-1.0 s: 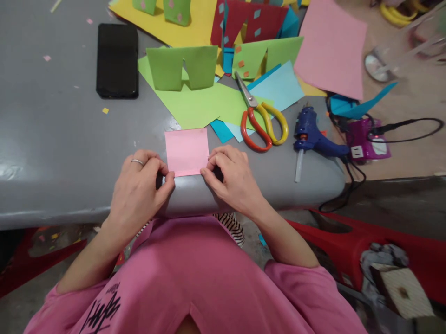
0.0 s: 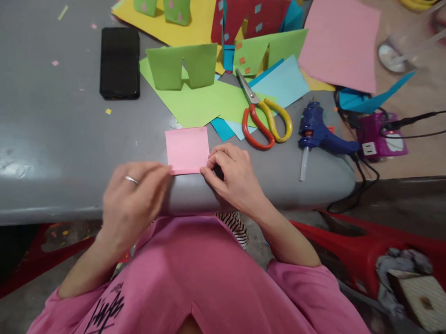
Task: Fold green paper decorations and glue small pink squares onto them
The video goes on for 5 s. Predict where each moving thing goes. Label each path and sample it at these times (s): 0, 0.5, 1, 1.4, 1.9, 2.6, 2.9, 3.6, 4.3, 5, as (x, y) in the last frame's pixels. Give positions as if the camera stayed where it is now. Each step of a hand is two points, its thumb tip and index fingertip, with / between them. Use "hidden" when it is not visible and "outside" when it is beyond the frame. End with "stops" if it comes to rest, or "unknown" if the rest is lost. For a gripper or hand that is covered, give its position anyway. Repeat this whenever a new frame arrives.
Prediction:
small pink paper sheet: (187, 150) (188, 150) (188, 151) (187, 151) (187, 155) (191, 157) stops
left hand: (163, 178)/(171, 162) (192, 193)/(196, 172) (172, 195)/(179, 173) (166, 194)/(170, 171) (164, 179)/(168, 174) (181, 184)/(185, 176) (181, 185)/(187, 178) (180, 196)/(197, 176) (177, 191)/(197, 176) (175, 187)/(197, 177)
right hand: (205, 165)/(210, 170) (214, 167)/(205, 161) (210, 183)/(196, 171) (219, 181)/(207, 170) (216, 176)/(208, 169) (212, 172)/(211, 172) (211, 171)/(215, 175) (227, 182)/(215, 182) (222, 181)/(211, 178) (212, 192)/(200, 176)

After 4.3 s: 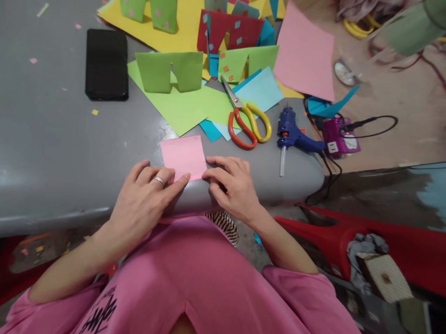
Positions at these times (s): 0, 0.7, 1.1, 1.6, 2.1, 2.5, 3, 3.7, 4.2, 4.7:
small pink paper sheet: (184, 158) (183, 156) (185, 158) (183, 159) (185, 161) (181, 163) (190, 167) (179, 118) (149, 116) (166, 140)
red and yellow scissors: (242, 111) (242, 111) (242, 111) (242, 111) (242, 111) (242, 111) (241, 117) (302, 163) (236, 201) (235, 202)
left hand: (168, 191)/(188, 175) (167, 187)/(188, 176) (168, 187)/(188, 175) (157, 197)/(177, 178) (138, 188)/(141, 175) (178, 191)/(179, 182) (185, 189)/(181, 192) (174, 134)/(164, 136) (163, 122)/(163, 130) (178, 147)/(179, 154)
right hand: (212, 178)/(201, 176) (202, 190)/(191, 174) (208, 194)/(202, 180) (200, 197)/(206, 174) (199, 193)/(206, 174) (200, 180)/(202, 171) (254, 137)/(251, 123) (263, 217)/(247, 182) (227, 230)/(219, 207) (225, 236)/(217, 211)

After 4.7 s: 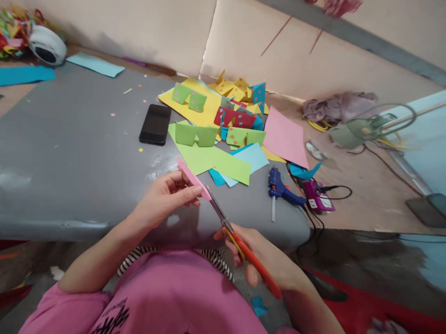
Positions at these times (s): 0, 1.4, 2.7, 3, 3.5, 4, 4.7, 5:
small pink paper sheet: (194, 179) (191, 185) (200, 185) (200, 185) (197, 186) (197, 191) (194, 198) (196, 201)
red and yellow scissors: (233, 236) (232, 234) (230, 238) (230, 238) (228, 237) (228, 238) (227, 241) (227, 244)
left hand: (204, 186)/(201, 190) (204, 193)/(200, 195) (199, 183)/(192, 189) (200, 183)/(192, 190) (195, 179)/(188, 190) (198, 186)/(184, 195) (193, 187)/(182, 194) (191, 191)/(184, 198)
right hand: (224, 265)/(217, 243) (223, 252)/(220, 246) (224, 267)/(219, 250) (223, 260)/(224, 254) (222, 254)/(229, 257) (221, 258)/(225, 259) (220, 266)/(232, 260) (219, 275)/(228, 262)

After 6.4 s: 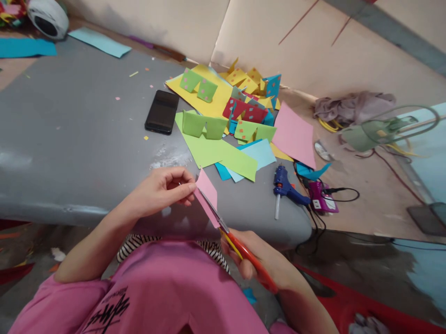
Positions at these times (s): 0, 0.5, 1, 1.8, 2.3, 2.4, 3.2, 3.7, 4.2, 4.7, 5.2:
small pink paper sheet: (207, 193) (208, 193) (209, 191) (207, 173) stops
red and yellow scissors: (229, 236) (228, 235) (223, 229) (241, 179) (249, 172) (244, 178) (229, 190) (227, 192) (226, 200) (245, 219) (244, 217)
narrow pink paper strip: hidden hidden (203, 211) (189, 189) (222, 185) (221, 187) (212, 195) (208, 195) (202, 194) stops
left hand: (199, 185)/(193, 191) (201, 188)/(193, 194) (198, 189)/(192, 196) (186, 171)/(186, 171) (206, 205)/(219, 209) (208, 201)/(215, 203) (213, 189)/(207, 167) (211, 192)/(207, 172) (206, 183)/(202, 187) (203, 188)/(199, 189) (201, 192)/(197, 192)
right hand: (236, 272)/(231, 256) (226, 267)/(231, 253) (217, 251)/(228, 246) (225, 184)/(229, 189) (220, 181)/(230, 182) (217, 188)/(228, 186) (205, 204)/(219, 197) (201, 206)/(218, 198) (208, 216)/(224, 202) (230, 237)/(249, 226) (232, 234)/(250, 223)

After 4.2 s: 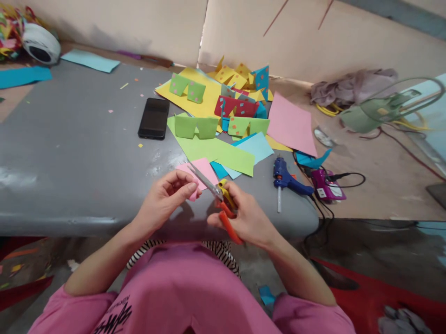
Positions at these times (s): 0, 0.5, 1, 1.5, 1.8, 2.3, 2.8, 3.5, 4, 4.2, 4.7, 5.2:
red and yellow scissors: (221, 198) (242, 215) (241, 213) (240, 213) (240, 213) (248, 202) (240, 197) (227, 186) (238, 181) (246, 178) (237, 174) (221, 181)
narrow pink paper strip: (194, 194) (194, 192) (193, 193) (193, 197) (194, 197) (193, 199) (197, 203) (196, 206) (200, 200) (203, 196) (202, 197) (194, 186)
left hand: (197, 183)/(194, 187) (195, 188)/(192, 189) (193, 192)/(191, 193) (193, 194)/(192, 197) (194, 195)/(193, 197) (199, 191)/(194, 195) (203, 195)/(198, 199) (203, 198)/(199, 201) (203, 202)/(201, 204) (201, 200)/(198, 202) (198, 202)/(198, 193) (196, 184)/(184, 171)
right hand: (204, 215)/(219, 200) (228, 234)/(247, 221) (231, 231)/(248, 219) (228, 232)/(249, 220) (229, 230)/(248, 219) (229, 220)/(251, 213) (218, 207)/(229, 201) (201, 202)/(210, 193) (206, 192)/(222, 190) (210, 187)/(226, 186) (207, 188)/(222, 185) (195, 198)/(211, 192)

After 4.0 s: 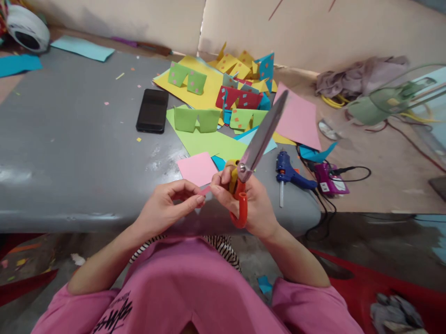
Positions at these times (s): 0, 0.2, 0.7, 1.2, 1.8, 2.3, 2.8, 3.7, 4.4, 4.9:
red and yellow scissors: (242, 176) (252, 173) (241, 169) (224, 176) (221, 177) (217, 183) (218, 201) (212, 207) stops
narrow pink paper strip: (203, 196) (205, 192) (205, 193) (196, 181) (195, 181) (193, 190) (176, 164) (179, 157) stops
left hand: (205, 198)/(203, 200) (204, 196)/(200, 198) (200, 198)/(200, 189) (198, 180)/(186, 166) (191, 178)/(188, 167) (199, 185)/(194, 186) (172, 154)/(173, 161) (170, 144)/(173, 154) stops
right hand: (209, 188)/(225, 186) (213, 182)/(230, 182) (210, 184)/(225, 180) (198, 194)/(214, 188) (193, 194)/(208, 188) (192, 199)/(205, 192) (203, 221)/(210, 212) (215, 229)/(208, 222) (216, 229)/(209, 224) (215, 233)/(209, 226)

